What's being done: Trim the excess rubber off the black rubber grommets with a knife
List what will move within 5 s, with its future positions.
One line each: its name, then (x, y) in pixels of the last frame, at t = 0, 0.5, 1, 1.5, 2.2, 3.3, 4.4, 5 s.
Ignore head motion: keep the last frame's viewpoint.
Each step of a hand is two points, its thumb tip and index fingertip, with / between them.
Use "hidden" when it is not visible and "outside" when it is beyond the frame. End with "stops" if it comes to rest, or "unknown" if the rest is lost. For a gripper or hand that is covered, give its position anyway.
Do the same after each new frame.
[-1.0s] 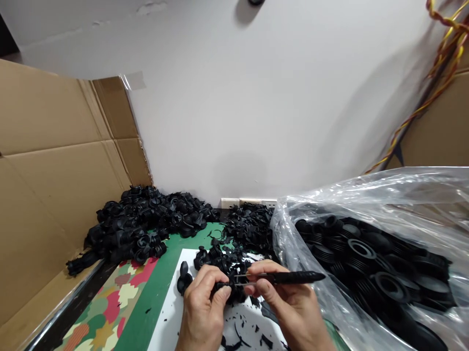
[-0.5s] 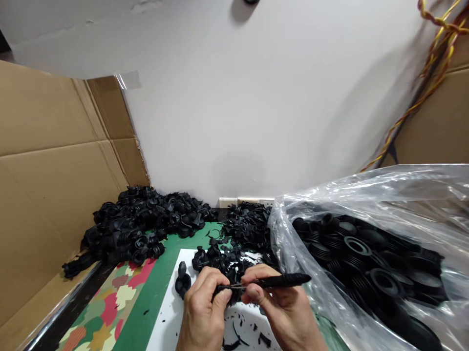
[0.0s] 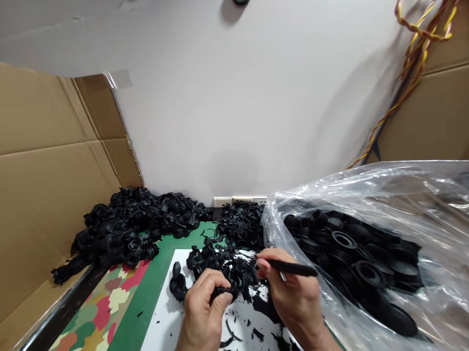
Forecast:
black-handled trimming knife: (286, 267) (277, 265) (271, 266) (267, 276) (263, 289) (264, 283) (258, 272) (263, 280)
left hand: (227, 290)/(232, 296) (222, 286)/(227, 285) (218, 288)/(226, 284) (222, 290)/(229, 287) (226, 293)/(231, 292) (218, 292)/(222, 291) (221, 290)/(223, 285) (225, 293)/(226, 287)
right hand: (263, 258)/(260, 262) (257, 263)/(252, 268) (260, 264)/(250, 272) (245, 279)/(242, 279) (240, 289)/(235, 293) (240, 286)/(236, 285) (241, 273)/(238, 284) (240, 282)/(237, 281)

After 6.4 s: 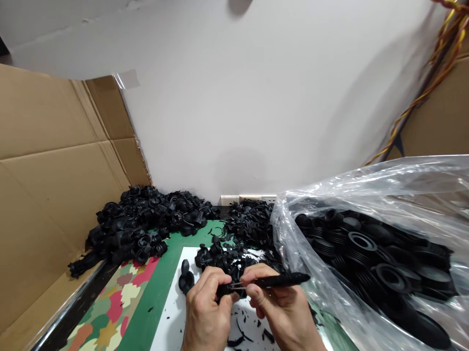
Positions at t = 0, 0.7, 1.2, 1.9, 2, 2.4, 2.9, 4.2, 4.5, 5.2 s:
black ribbed rubber grommet: (225, 290) (230, 292) (228, 289) (226, 292) (226, 292) (230, 293) (228, 291) (228, 286) (232, 283) (234, 279)
black-handled trimming knife: (273, 281) (275, 299) (291, 269) (274, 300) (274, 306) (262, 330) (291, 263) (269, 268) (272, 266) (257, 277)
left hand: (225, 290)/(233, 287) (231, 289)/(237, 292) (229, 292)/(234, 290) (226, 291)/(233, 289) (225, 292)/(233, 291) (234, 290)/(239, 296) (231, 294)/(233, 291) (234, 291)/(231, 282) (237, 291)/(230, 277) (238, 286)/(228, 268)
right hand: (249, 282)/(245, 284) (251, 287)/(245, 296) (268, 267)/(261, 269) (251, 299)/(244, 299) (248, 304)/(241, 302) (248, 303)/(236, 308) (274, 259)/(264, 261) (257, 265)/(254, 269) (256, 265)/(254, 271) (239, 273)/(246, 286)

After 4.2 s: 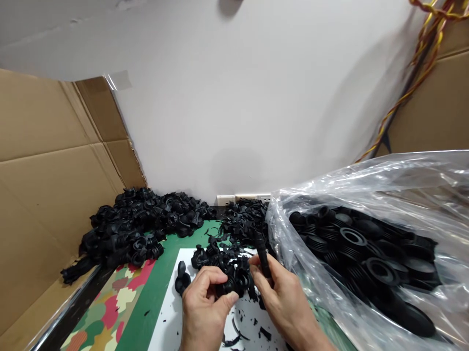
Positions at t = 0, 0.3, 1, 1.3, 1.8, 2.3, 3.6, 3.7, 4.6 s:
black ribbed rubber grommet: (224, 287) (228, 284) (230, 280) (231, 280) (235, 283) (231, 280) (228, 281) stops
black-handled trimming knife: (265, 267) (267, 265) (252, 277) (254, 276) (256, 277) (253, 275) (248, 275) stops
left hand: (230, 291)/(227, 283) (233, 291)/(225, 278) (233, 287)/(224, 269) (235, 290)/(226, 271) (237, 299)/(235, 271) (230, 289)/(226, 269) (226, 289)/(221, 273) stops
right hand: (252, 264)/(249, 269) (251, 265)/(249, 271) (235, 274)/(242, 286) (236, 271)/(244, 284) (241, 271)/(252, 289) (236, 273)/(244, 288) (233, 274)/(237, 288) stops

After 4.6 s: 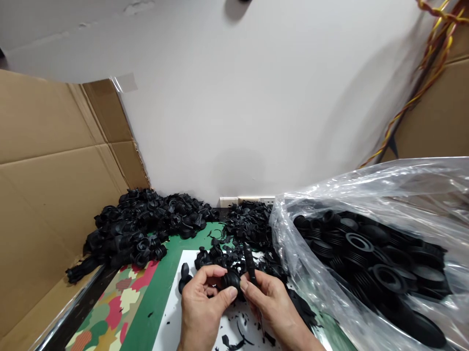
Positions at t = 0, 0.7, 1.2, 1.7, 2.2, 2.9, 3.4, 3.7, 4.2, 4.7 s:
black ribbed rubber grommet: (232, 283) (230, 284) (223, 289) (223, 292) (226, 293) (230, 278) (236, 284) (233, 282) (233, 282) (230, 286)
black-handled trimming knife: (252, 278) (252, 279) (279, 281) (272, 291) (272, 296) (261, 279) (259, 277) (256, 277) stops
left hand: (232, 288)/(225, 274) (231, 291)/(225, 288) (228, 291)/(225, 289) (229, 293)/(227, 292) (233, 294)/(230, 296) (226, 271)/(219, 265) unknown
right hand: (237, 277)/(242, 292) (239, 277)/(243, 295) (254, 284)/(251, 279) (244, 291)/(244, 289) (244, 291)/(243, 298) (242, 279)/(240, 274) (242, 274)/(248, 291) (240, 276)/(244, 291) (246, 273)/(247, 290) (243, 275)/(246, 296)

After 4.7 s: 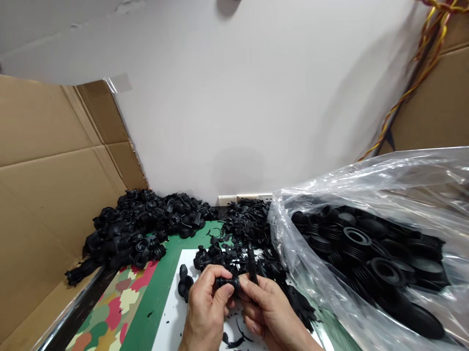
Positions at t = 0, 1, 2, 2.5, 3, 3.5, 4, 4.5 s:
black-handled trimming knife: (253, 273) (274, 273) (271, 288) (281, 265) (276, 277) (269, 271) (282, 273) (273, 285)
left hand: (230, 283)/(231, 280) (225, 281)/(230, 287) (230, 286)/(235, 296) (230, 282)/(232, 287) (227, 283)/(231, 283) (228, 284)/(232, 282) (229, 285)/(231, 281) (234, 288)/(237, 289)
right hand: (240, 272)/(244, 293) (247, 277)/(244, 274) (245, 286)/(242, 287) (257, 266)/(255, 273) (250, 280)/(248, 279) (249, 277)/(248, 283) (254, 274)/(252, 273) (244, 287)/(243, 285)

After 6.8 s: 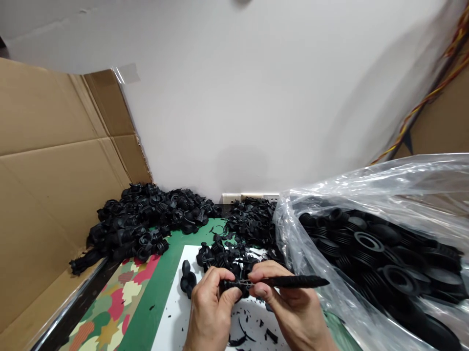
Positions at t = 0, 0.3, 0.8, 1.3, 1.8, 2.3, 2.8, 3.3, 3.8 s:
black-handled trimming knife: (286, 282) (282, 284) (280, 282) (302, 258) (294, 266) (290, 269) (281, 283) (277, 301) (293, 265)
left hand: (234, 287)/(236, 285) (233, 288)/(236, 286) (233, 288)/(237, 288) (236, 290)/(237, 287) (234, 289)/(236, 285) (233, 288)/(236, 286) (242, 289)/(239, 288) (246, 288)/(240, 291) (237, 293)/(238, 287)
right hand: (258, 284)/(252, 280) (254, 287)/(249, 284) (253, 288)/(248, 286) (280, 253)/(273, 257) (276, 268)/(264, 271) (265, 273)/(259, 272) (253, 290)/(250, 284) (250, 295)/(244, 299) (269, 265)/(264, 266)

